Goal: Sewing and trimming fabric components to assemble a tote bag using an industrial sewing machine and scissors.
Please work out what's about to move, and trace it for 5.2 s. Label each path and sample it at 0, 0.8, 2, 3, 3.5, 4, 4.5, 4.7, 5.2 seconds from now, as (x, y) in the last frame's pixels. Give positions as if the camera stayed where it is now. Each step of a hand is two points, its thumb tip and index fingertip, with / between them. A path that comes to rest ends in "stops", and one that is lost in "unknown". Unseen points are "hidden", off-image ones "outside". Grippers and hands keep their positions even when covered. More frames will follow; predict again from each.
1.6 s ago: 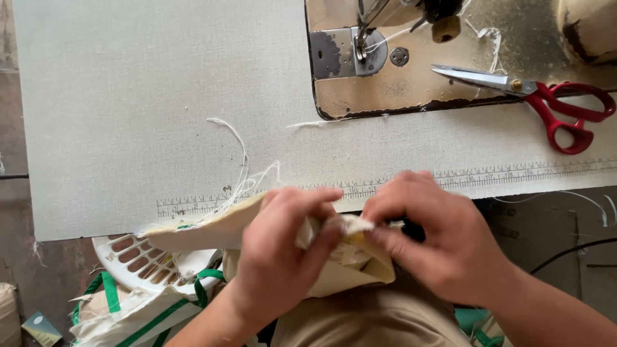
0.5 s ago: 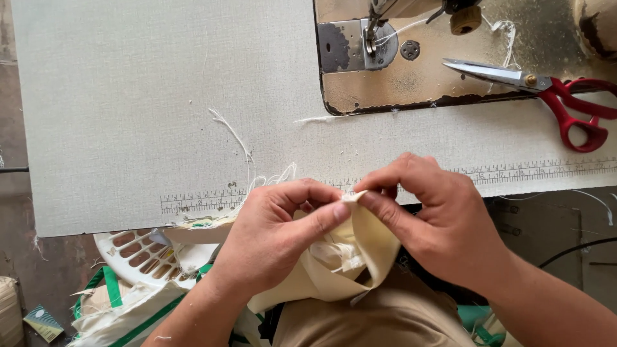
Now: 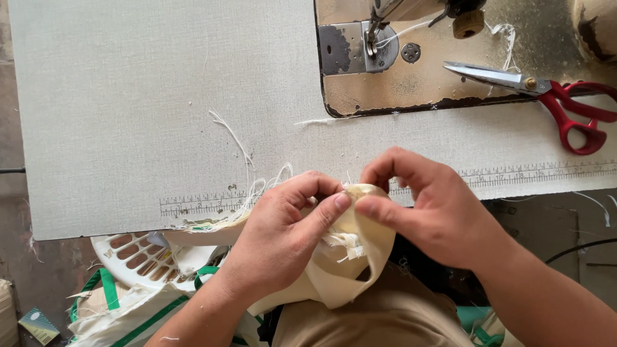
red-handled scissors: (545, 91) (545, 91) (591, 206) (613, 225) (474, 190) (431, 171) (510, 218) (507, 221) (517, 220)
cream tote bag with green strap: (284, 275) (290, 267) (295, 253) (273, 231) (261, 230) (279, 240) (271, 232) stops
cream fabric strip: (362, 251) (372, 235) (388, 216) (388, 220) (386, 237) (400, 235) (400, 205) stops
left hand: (347, 198)/(349, 208) (351, 192)/(356, 206) (368, 205)/(372, 207) (381, 207)/(378, 211) (377, 211)/(368, 216) (376, 195)/(377, 206) (377, 199)/(379, 209) (380, 202)/(381, 209) (388, 201)/(381, 207)
right hand: (362, 196)/(363, 198) (366, 177)/(364, 183) (420, 223)/(431, 210) (407, 220)/(452, 218) (389, 213)/(395, 213) (390, 189)/(396, 202) (418, 215)/(440, 216) (413, 216)/(437, 214) (406, 215)/(439, 208)

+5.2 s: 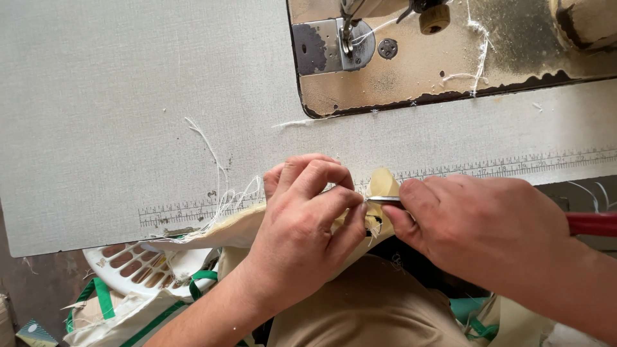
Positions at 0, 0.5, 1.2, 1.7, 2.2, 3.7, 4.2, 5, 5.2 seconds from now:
red-handled scissors: (492, 214) (467, 184) (533, 115) stops
cream tote bag with green strap: (246, 239) (245, 243) (288, 294) (247, 325) (230, 255) (257, 281) (257, 318) (267, 310) (263, 310)
cream fabric strip: (380, 207) (373, 226) (373, 291) (329, 301) (321, 267) (325, 283) (331, 267) (329, 266) (331, 262)
left hand: (364, 200)/(358, 207) (346, 191)/(341, 191) (320, 236)/(329, 232) (298, 236)/(299, 257) (300, 288)/(308, 288) (280, 268)/(282, 267) (299, 240)/(315, 238) (303, 250)/(316, 245) (300, 246)/(314, 244)
right hand: (386, 212)/(419, 203) (378, 199)/(380, 193) (354, 239)/(346, 223) (325, 236)/(321, 247) (344, 256)/(343, 253) (339, 257)/(333, 246) (346, 233)/(346, 223) (346, 219)/(350, 220) (368, 222)/(365, 217)

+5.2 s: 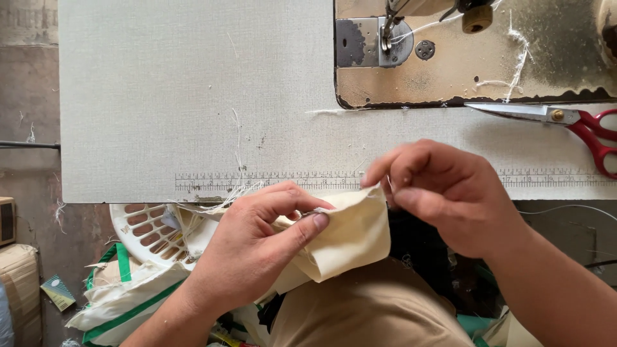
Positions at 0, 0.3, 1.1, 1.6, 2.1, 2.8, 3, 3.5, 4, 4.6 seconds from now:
cream tote bag with green strap: (284, 270) (273, 283) (269, 278) (272, 219) (259, 222) (255, 221) (254, 220) (254, 224) (258, 221) (249, 226)
cream fabric strip: (352, 236) (327, 248) (317, 236) (361, 267) (345, 247) (326, 239) (325, 236) (324, 235) (328, 233) (320, 233)
left hand: (326, 217)/(338, 219) (297, 216)/(309, 220) (279, 211)/(290, 216) (348, 257)/(334, 235) (332, 278)/(340, 278) (325, 297)/(335, 282) (324, 290)/(333, 281) (330, 295)/(335, 277) (333, 287)/(336, 276) (329, 290)/(335, 274)
right hand: (393, 202)/(391, 196) (427, 153)/(425, 149) (362, 202)/(364, 205) (385, 222)/(377, 212) (391, 268)/(382, 253) (349, 259)/(338, 246) (347, 260)/(344, 248) (350, 246)/(354, 244) (349, 247)/(350, 245) (346, 248)/(343, 242)

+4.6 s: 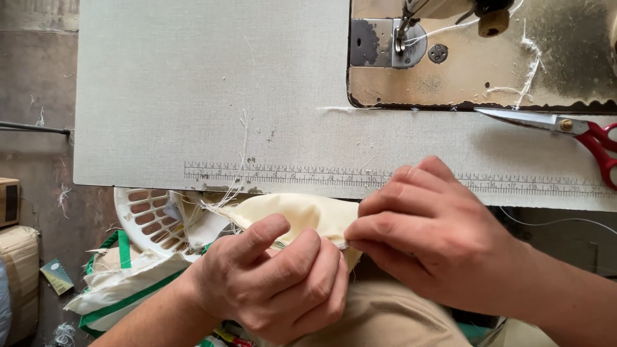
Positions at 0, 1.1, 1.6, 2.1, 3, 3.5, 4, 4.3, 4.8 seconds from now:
cream tote bag with green strap: (260, 212) outside outside outside (266, 227) (302, 212) (326, 262) (317, 243) (355, 285)
cream fabric strip: (330, 224) hidden hidden hidden (330, 236) (381, 234) (384, 241) (399, 238) (445, 214)
left hand: (337, 278)/(343, 264) outside outside outside (342, 283)/(346, 268) (360, 262)/(360, 246) (362, 224)/(362, 211) (370, 265)/(371, 192) (393, 174)/(389, 173)
right hand: (355, 239)/(351, 233) (229, 257)/(218, 262) unknown

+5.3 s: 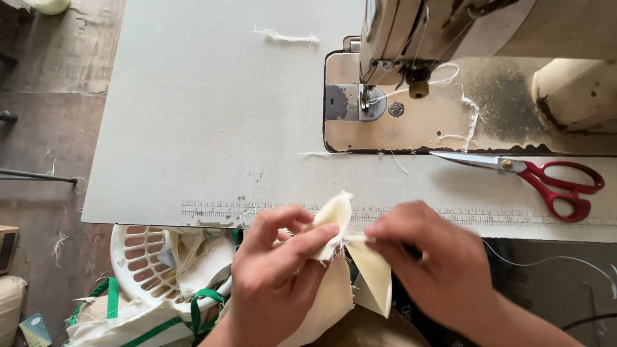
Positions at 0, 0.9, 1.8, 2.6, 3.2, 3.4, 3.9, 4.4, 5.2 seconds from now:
cream tote bag with green strap: (318, 294) (249, 293) (302, 252) (295, 287) (299, 301) (303, 278) (307, 289) (307, 293) (288, 301)
cream fabric strip: (371, 272) (358, 266) (364, 261) (364, 279) (353, 278) (359, 272) (360, 263) (354, 261) (350, 250)
left hand: (318, 235)/(330, 221) (329, 265)/(321, 249) (365, 281)/(363, 285) (373, 257)/(375, 253) (361, 238)/(376, 240) (367, 242)/(375, 236) (361, 236)/(374, 238) (356, 236)/(361, 248) (317, 253)/(305, 270)
right hand: (370, 244)/(368, 236) (363, 243)/(359, 231) (401, 262)/(403, 261) (391, 243)/(382, 249) (380, 235)/(379, 225) (375, 235)/(376, 226) (399, 217)/(405, 224) (437, 193)/(434, 190) (334, 294)/(344, 232)

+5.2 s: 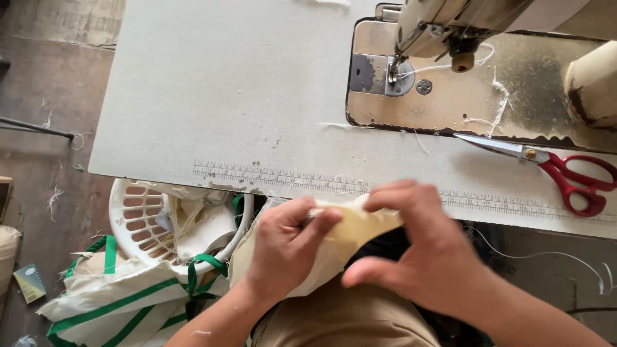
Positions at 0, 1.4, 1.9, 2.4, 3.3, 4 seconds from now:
cream tote bag with green strap: (304, 265) (318, 268) (152, 237) (98, 35) (268, 29) (269, 29)
cream fabric strip: (362, 224) (382, 216) (529, 155) stops
left hand: (337, 220)/(320, 237) (318, 235)/(318, 235) (56, 230)/(51, 223) outside (376, 100)/(380, 94) (388, 95)/(392, 78)
right hand: (352, 261)/(368, 201) (419, 200)/(408, 192) (590, 71)/(601, 78) (357, 146)/(363, 105) (384, 152)/(382, 131) (394, 112)/(397, 83)

